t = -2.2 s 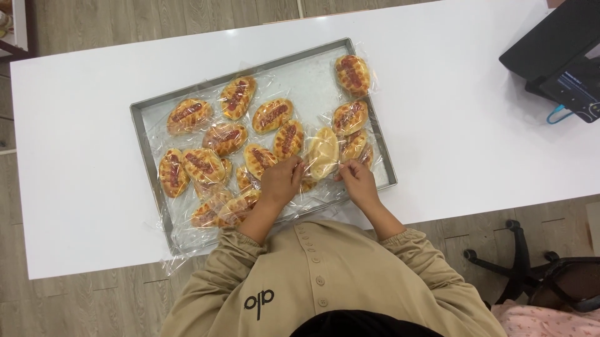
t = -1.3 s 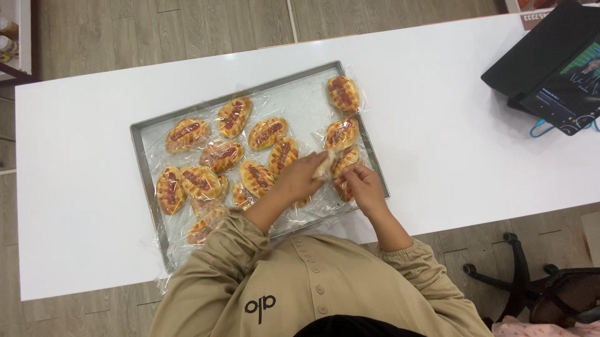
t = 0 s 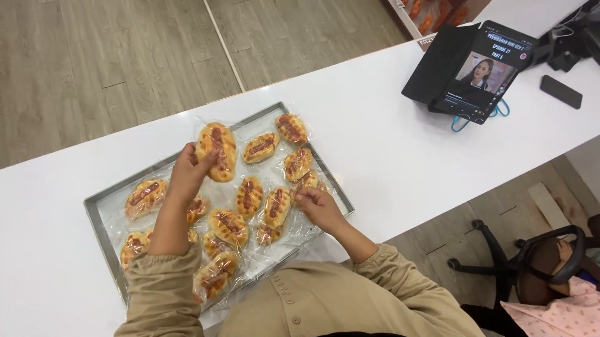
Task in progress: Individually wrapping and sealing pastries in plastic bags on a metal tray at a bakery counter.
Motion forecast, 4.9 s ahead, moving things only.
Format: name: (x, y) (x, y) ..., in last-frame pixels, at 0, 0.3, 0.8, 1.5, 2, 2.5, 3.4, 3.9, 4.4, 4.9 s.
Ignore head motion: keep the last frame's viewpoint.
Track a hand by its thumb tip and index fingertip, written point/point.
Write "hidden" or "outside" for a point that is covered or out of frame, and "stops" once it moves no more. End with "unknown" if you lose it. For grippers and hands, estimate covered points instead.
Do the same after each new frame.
bagged oval sausage pastry: (217, 152) (256, 189) (273, 220) (256, 243) (261, 251) (260, 256) (274, 234) (272, 252) (284, 251) (291, 246)
left hand: (215, 151)/(208, 144) (253, 192)/(225, 175) (254, 240)/(254, 226) (223, 235)/(231, 229) (232, 225)/(234, 223) (243, 230)/(244, 214) (239, 236)/(242, 228) (266, 242)/(259, 231) (241, 228)/(243, 222) (255, 240)/(247, 238)
right hand: (297, 197)/(295, 198) (266, 209)/(269, 215) (282, 210)/(282, 194) (271, 221)/(284, 224) (286, 207)/(282, 209) (258, 223)/(256, 222) (339, 136)/(342, 139) (261, 229)/(257, 229) (289, 219)/(280, 222) (293, 223)/(286, 226)

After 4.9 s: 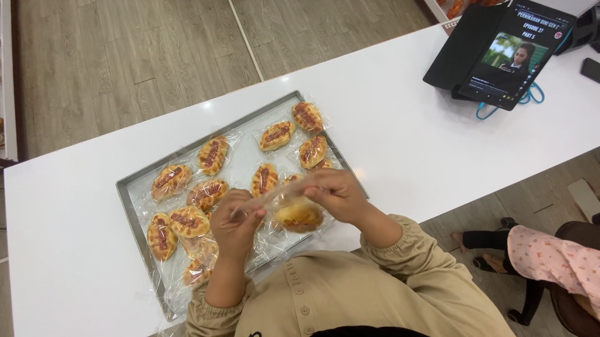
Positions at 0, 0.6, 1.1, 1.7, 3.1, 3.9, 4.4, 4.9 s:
bagged oval sausage pastry: (299, 215) (286, 176) (290, 186) (290, 181) (286, 186) (291, 189) stops
left hand: (265, 209)/(258, 207) (283, 202)/(280, 198) (278, 195)/(278, 195) (277, 190)/(274, 189) (270, 188)/(268, 185) (273, 205)/(277, 207) (276, 195)/(277, 196) (281, 199)/(281, 198)
right hand: (300, 192)/(294, 195) (309, 189)/(311, 196) (307, 192)/(309, 203) (311, 191)/(308, 192) (309, 159)/(304, 163) (307, 190)/(310, 203) (310, 194)/(311, 206) (286, 188)/(282, 179)

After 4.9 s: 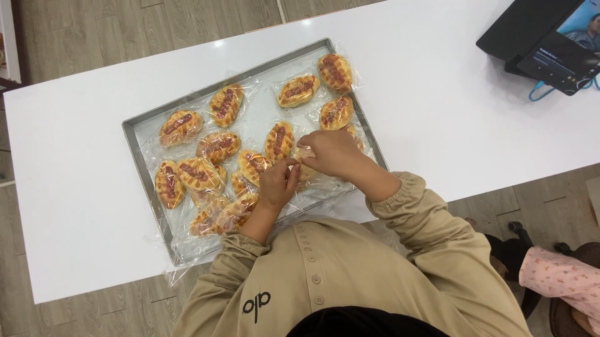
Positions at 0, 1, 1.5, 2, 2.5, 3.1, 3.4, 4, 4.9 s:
bagged oval sausage pastry: (307, 161) (311, 157) (319, 166) (321, 169) (325, 169) (308, 170) (308, 164) (253, 112) (253, 112)
bagged oval sausage pastry: (354, 155) (354, 155) (354, 155) (354, 155) (354, 155) (354, 155) (354, 155) (354, 155) (335, 185)
left hand: (297, 166)/(298, 165) (291, 156)/(288, 157) (303, 163)/(297, 162) (309, 167)/(303, 168) (343, 203)/(346, 162) (274, 147)/(307, 148) (271, 153)/(288, 143) (301, 193)/(300, 161) (315, 187)/(327, 175)
right hand: (305, 157)/(302, 146) (326, 165)/(321, 174) (340, 171)/(336, 183) (340, 181)/(339, 192) (340, 174)/(337, 182) (323, 147)/(326, 152) (327, 137)/(328, 143) (333, 199)/(329, 196) (365, 153)/(353, 165)

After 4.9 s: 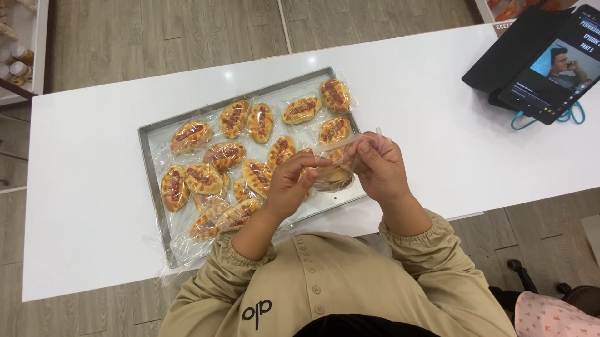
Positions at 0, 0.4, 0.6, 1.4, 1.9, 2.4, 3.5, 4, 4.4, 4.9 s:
bagged oval sausage pastry: (334, 176) (333, 176) (341, 177) (340, 185) (299, 187) (292, 197) (294, 191) (304, 193) (291, 193) (298, 171)
left hand: (315, 170)/(327, 163) (332, 181)/(335, 172) (343, 184)/(343, 179) (329, 178)/(329, 175) (273, 176)/(277, 177) (260, 175)/(260, 154) (282, 178)/(284, 161) (285, 179)/(287, 171) (286, 163)/(276, 164) (264, 176)/(225, 131)
right hand: (361, 143)/(350, 154) (371, 136)/(361, 148) (384, 134)/(373, 147) (378, 165)/(378, 165) (327, 183)/(323, 185) (331, 193)/(330, 192) (281, 171)/(281, 161) (381, 137)/(381, 139) (280, 194)/(293, 171) (302, 168)/(298, 169)

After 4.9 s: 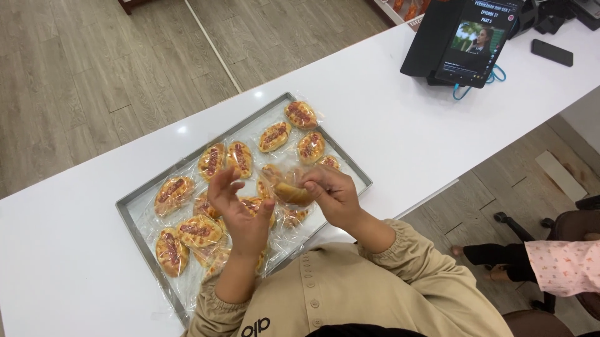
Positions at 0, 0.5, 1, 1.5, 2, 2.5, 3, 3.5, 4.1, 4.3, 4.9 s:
bagged oval sausage pastry: (293, 192) (291, 205) (292, 201) (295, 182) (284, 179) (281, 182) (285, 177) (264, 161) (266, 150) stops
bagged oval sausage pastry: (251, 208) (251, 208) (251, 208) (251, 208) (251, 208) (251, 208) (251, 208) (251, 208) (251, 208) (251, 208) (276, 219)
left hand: (274, 201)/(224, 172) (272, 194)/(272, 196) (269, 200)/(272, 200) (276, 163)/(274, 162) (273, 199)/(275, 198) (271, 201)/(269, 208) (305, 209)/(296, 179) (247, 158)/(253, 156) (284, 246)/(282, 218) (274, 259)/(282, 226) (266, 202)/(267, 196)
right hand: (304, 183)/(300, 186) (338, 170)/(330, 170) (328, 185)/(328, 183) (320, 153)/(322, 157) (307, 185)/(307, 193) (301, 188)/(306, 197) (302, 188)/(306, 194) (332, 173)/(331, 179) (304, 208)/(305, 206) (307, 206)/(306, 201) (280, 194)/(278, 187)

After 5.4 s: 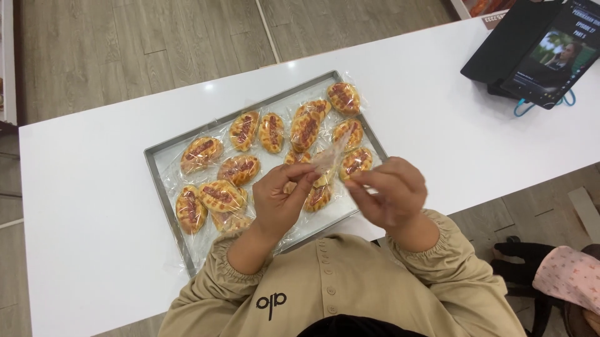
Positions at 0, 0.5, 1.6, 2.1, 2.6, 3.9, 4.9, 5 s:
bagged oval sausage pastry: (317, 175) (333, 190) (334, 214) (324, 193) (331, 189) (304, 168) (299, 164) (296, 161)
left hand: (316, 173)/(315, 167) (327, 184)/(335, 170) (328, 194)/(332, 184) (315, 172)/(311, 171) (299, 187)/(298, 182) (287, 186)/(290, 192) (313, 190)/(307, 157) (305, 176)/(293, 151)
right hand: (345, 180)/(353, 174) (342, 160)/(338, 160) (409, 134)/(407, 138) (308, 185)/(313, 170) (346, 179)/(340, 179) (320, 178)/(318, 180) (320, 167)/(317, 177) (328, 162)/(323, 168)

